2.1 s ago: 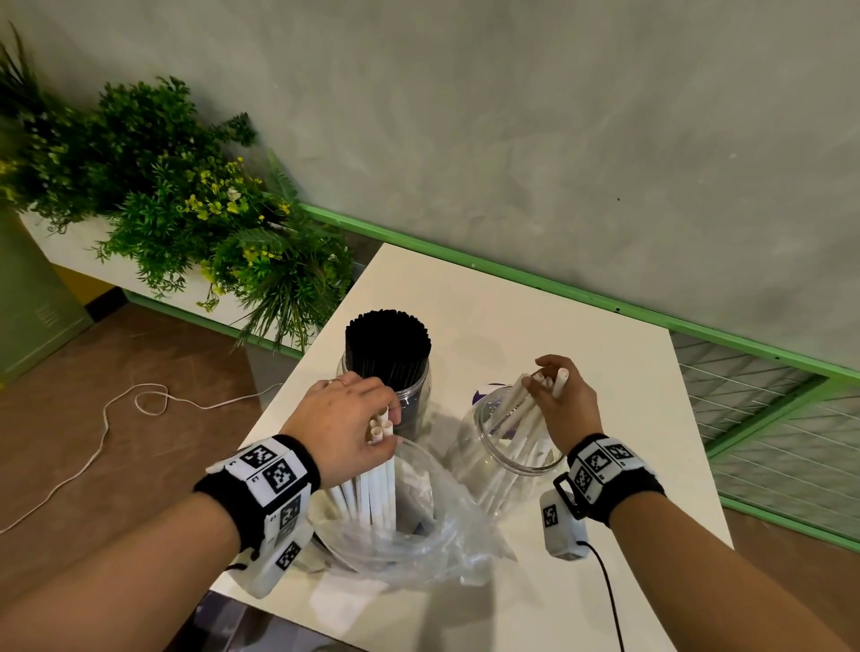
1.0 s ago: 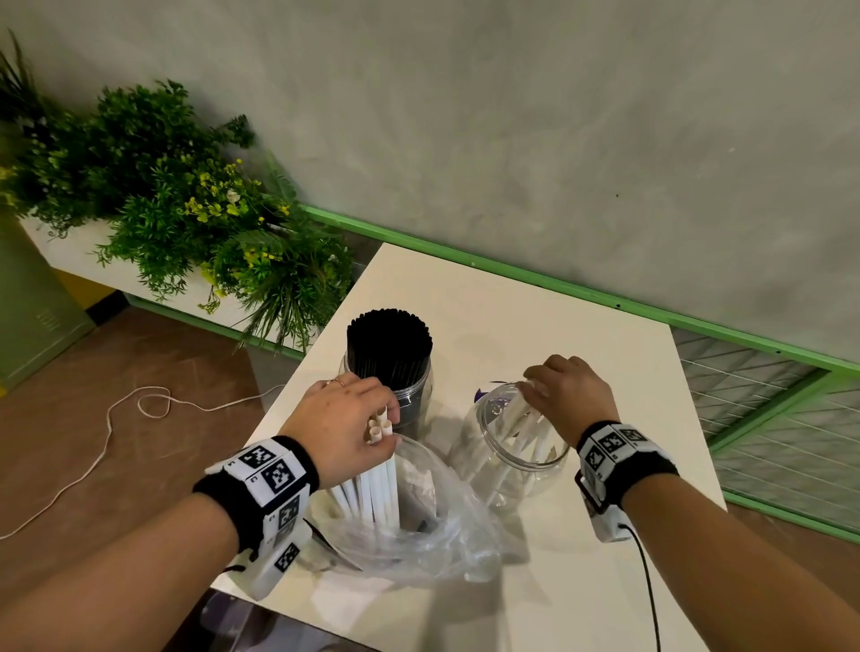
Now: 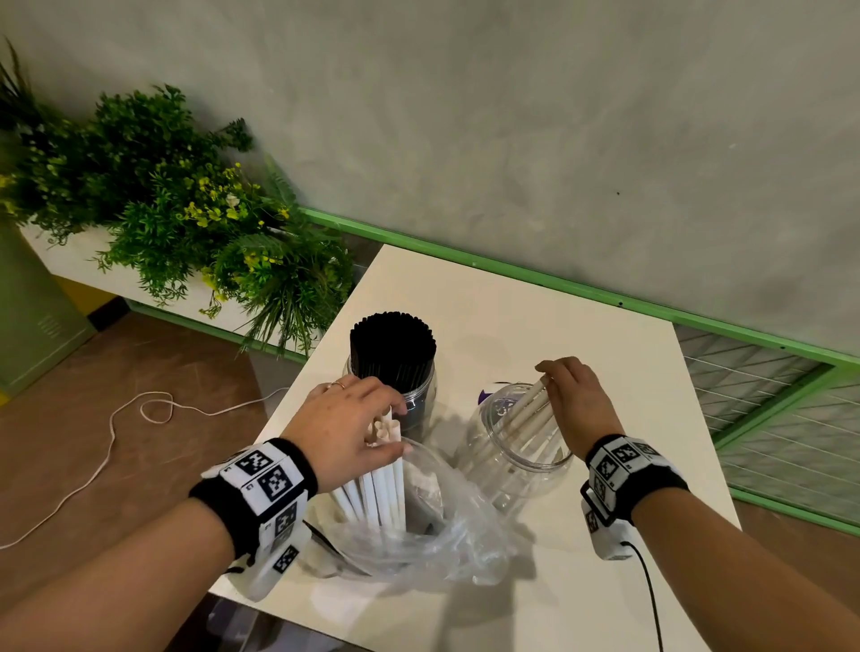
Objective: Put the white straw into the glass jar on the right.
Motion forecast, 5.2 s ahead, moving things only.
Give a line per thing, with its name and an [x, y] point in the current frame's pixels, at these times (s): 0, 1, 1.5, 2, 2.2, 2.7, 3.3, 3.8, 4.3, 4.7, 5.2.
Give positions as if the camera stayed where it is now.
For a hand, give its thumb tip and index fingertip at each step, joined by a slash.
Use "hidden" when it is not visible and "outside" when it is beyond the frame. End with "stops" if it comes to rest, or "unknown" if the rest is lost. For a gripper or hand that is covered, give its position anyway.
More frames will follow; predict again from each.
large bundle of white straws: [379, 481] [363, 482] [361, 484] [359, 488] [358, 491] [359, 490] [364, 483] stops
small bunch of white straws: hidden [412, 467] [415, 469] [413, 470] [410, 475] [424, 463] [540, 356] [563, 402] [521, 426] [531, 417] [544, 419]
left hand: [411, 445]/[402, 419] [386, 457]/[387, 423] [382, 456]/[387, 423] [380, 450]/[388, 423] [382, 451]/[391, 423] [382, 449]/[392, 422] [386, 443]/[395, 416] stops
right hand: [549, 382]/[540, 371] [388, 474]/[389, 450] [387, 462]/[389, 445] [401, 440]/[433, 379] [407, 432]/[407, 381] [430, 428]/[434, 385] [599, 326]/[633, 279] [621, 364]/[651, 324] [537, 405]/[536, 370] [563, 380]/[571, 349] [578, 383]/[582, 352]

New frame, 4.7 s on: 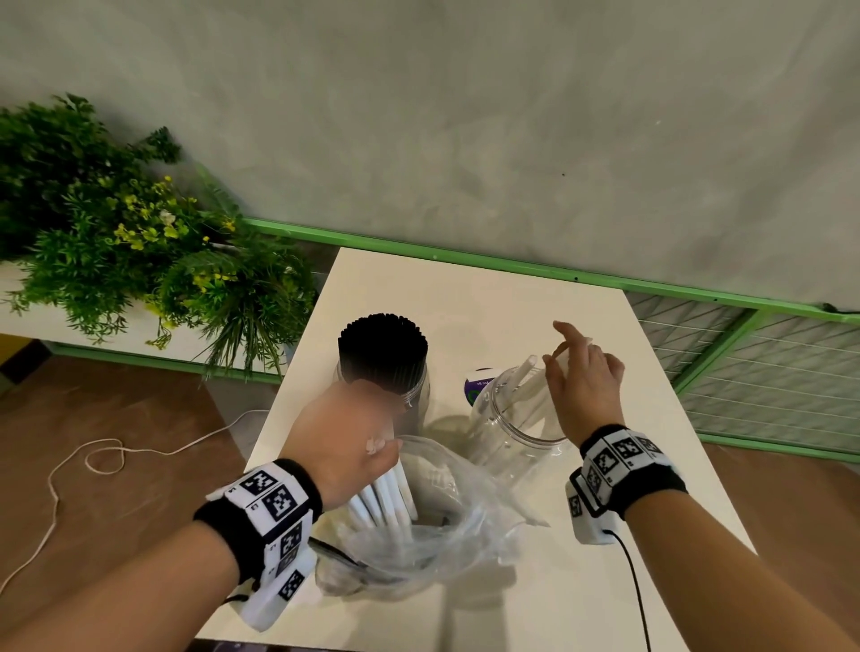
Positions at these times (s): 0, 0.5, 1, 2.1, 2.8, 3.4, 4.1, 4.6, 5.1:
large bundle of white straws: [382, 488] [382, 487] [381, 491] [381, 490] [381, 490] [385, 488] [382, 487] [365, 474] [367, 482]
left hand: [397, 445]/[399, 413] [396, 445]/[397, 413] [394, 448]/[396, 417] [394, 448]/[396, 418] [393, 449]/[395, 417] [394, 448]/[396, 416] [396, 449]/[397, 414] [369, 476]/[373, 398] [378, 454]/[379, 410]
right hand: [554, 357]/[557, 326] [566, 357]/[565, 327] [598, 376]/[608, 339] [504, 395]/[501, 390] [523, 373]/[533, 341] [535, 356]/[544, 350] [529, 347]/[549, 313] [377, 487]/[380, 422] [379, 451]/[374, 411]

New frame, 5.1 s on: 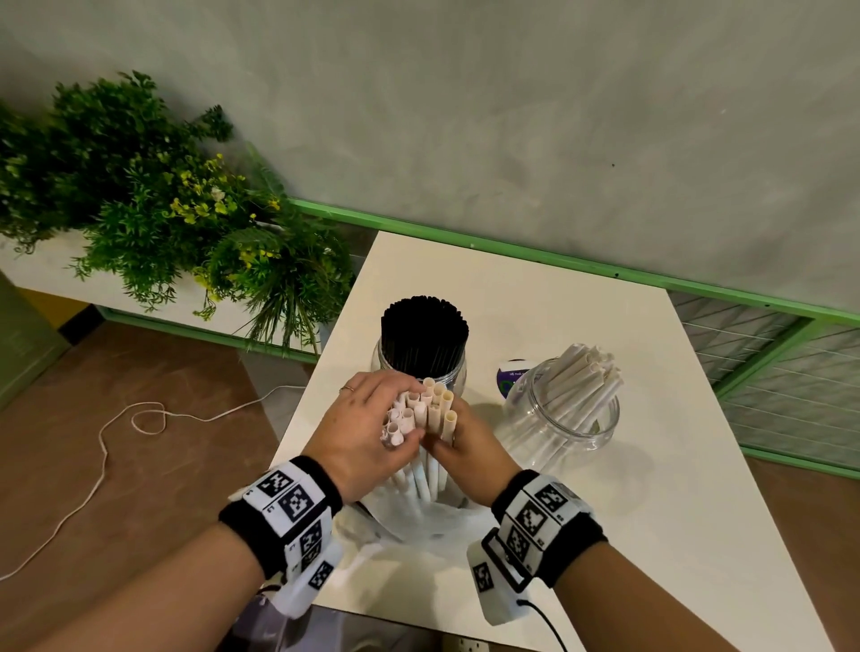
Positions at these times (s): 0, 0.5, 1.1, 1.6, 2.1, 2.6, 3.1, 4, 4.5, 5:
small bunch of white straws: [439, 433] [447, 437] [447, 439] [451, 456] [468, 447] [653, 313] [598, 375] [560, 393] [571, 394] [570, 393]
left hand: [419, 431]/[421, 389] [428, 414]/[430, 389] [416, 413]/[420, 396] [429, 417]/[429, 407] [429, 416]/[431, 410] [439, 411]/[438, 401] [445, 411]/[443, 404] [441, 413]/[441, 406] stops
right hand: [418, 430]/[414, 391] [432, 420]/[427, 407] [428, 417]/[438, 403] [460, 406]/[442, 377] [489, 394]/[483, 377] [758, 261]/[788, 237] [665, 332]/[662, 311] [592, 367]/[584, 341] [610, 385]/[614, 360] [603, 364]/[598, 348]

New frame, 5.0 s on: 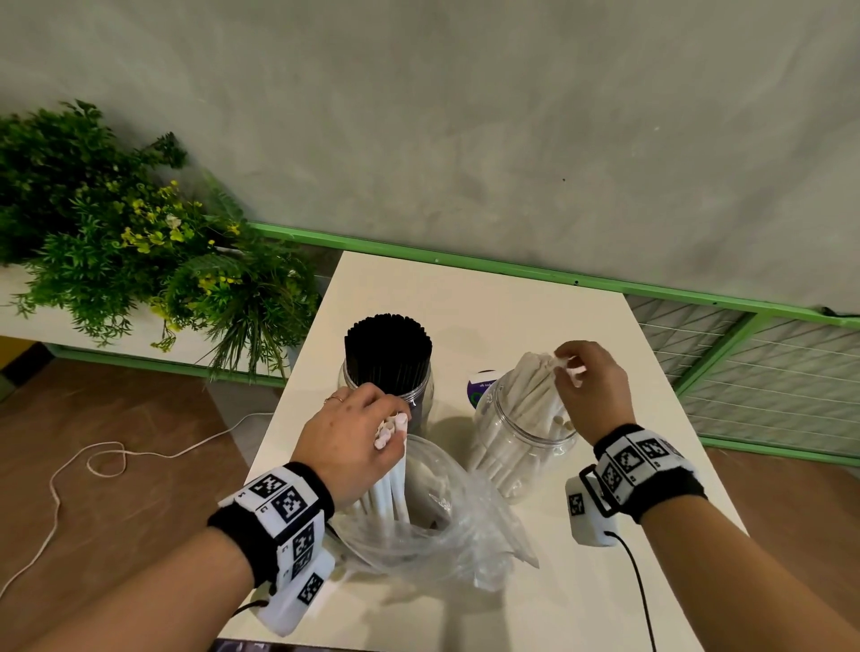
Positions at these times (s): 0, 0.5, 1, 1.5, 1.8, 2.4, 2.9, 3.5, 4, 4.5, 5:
right hand: [563, 371]/[556, 356] [516, 422]/[529, 391] [572, 402]/[564, 394] [569, 391]/[572, 357] [512, 372]/[537, 325] [530, 366]/[539, 346] [517, 360]/[526, 345] [525, 354]/[522, 341] [513, 379]/[501, 356] [517, 368]/[522, 345] [515, 374]/[525, 335]

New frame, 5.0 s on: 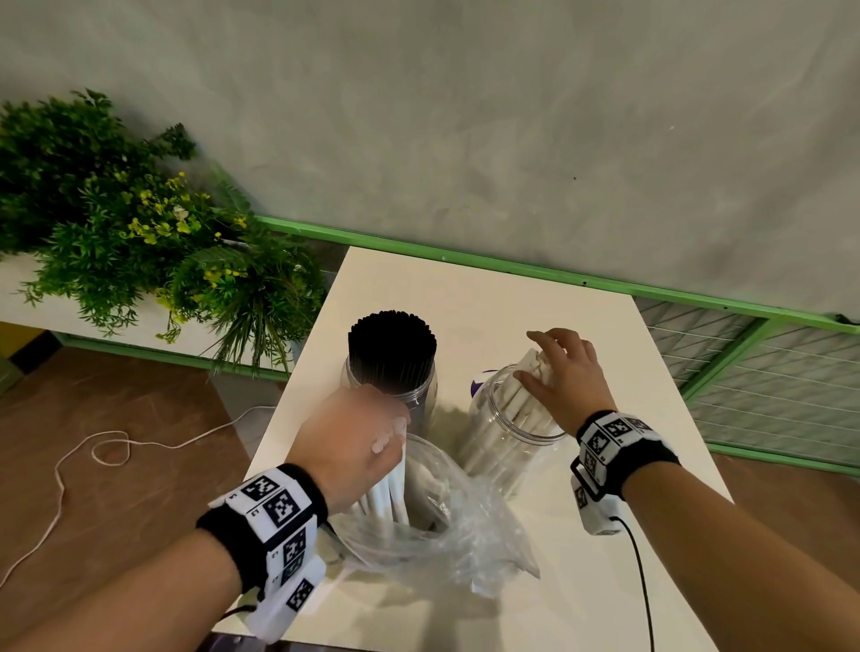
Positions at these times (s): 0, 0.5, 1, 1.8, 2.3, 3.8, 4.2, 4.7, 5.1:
large bundle of white straws: [386, 484] [388, 483] [388, 486] [370, 471] [355, 484] [369, 487] [384, 488] stops
small bunch of white straws: hidden hidden hidden hidden [396, 461] [462, 434] [598, 323] [562, 375] [513, 398]
left hand: [398, 438]/[404, 427] [402, 438]/[407, 428] [400, 438]/[407, 429] [372, 460]/[378, 417] [373, 455]/[369, 423] [382, 440]/[391, 432] [403, 435]/[408, 430] stops
right hand: [520, 374]/[532, 335] [540, 369]/[553, 336] [553, 354]/[545, 342] [373, 488]/[385, 424] [368, 472]/[374, 430] [496, 374]/[509, 347] [658, 289]/[702, 249] [606, 342]/[616, 300] [531, 378]/[520, 350]

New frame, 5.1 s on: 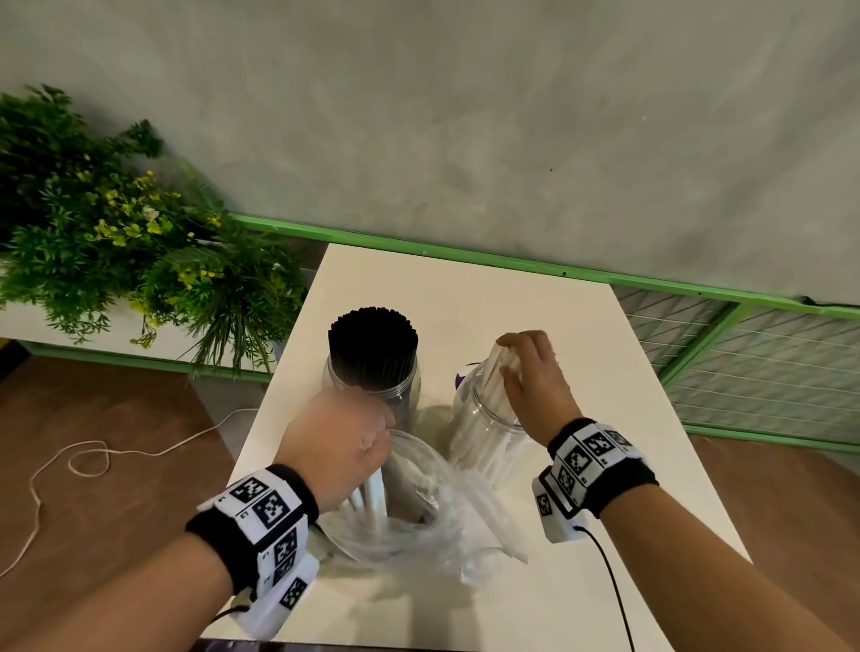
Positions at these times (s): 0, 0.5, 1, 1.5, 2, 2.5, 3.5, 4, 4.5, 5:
large bundle of white straws: [368, 484] [368, 478] [367, 478] [366, 478] [366, 480] [365, 472] [342, 476] [353, 484] [367, 486] [375, 482]
small bunch of white straws: hidden hidden hidden hidden hidden hidden [384, 455] [422, 434] [431, 453] [530, 320]
left hand: [385, 435]/[389, 430] [384, 431]/[390, 428] [383, 432]/[388, 428] [381, 434]/[387, 430] [380, 435]/[385, 433] [393, 432]/[384, 408] [362, 439]/[353, 418] [364, 433]/[369, 426] [384, 431]/[388, 425] [396, 423]/[401, 421]
right hand: [511, 369]/[500, 342] [505, 362]/[495, 351] [538, 387]/[524, 360] [489, 356]/[500, 321] [507, 344]/[507, 335] [502, 337]/[514, 308] [354, 453]/[351, 430] [419, 401]/[423, 385] [435, 428]/[443, 380] [566, 277]/[604, 229]

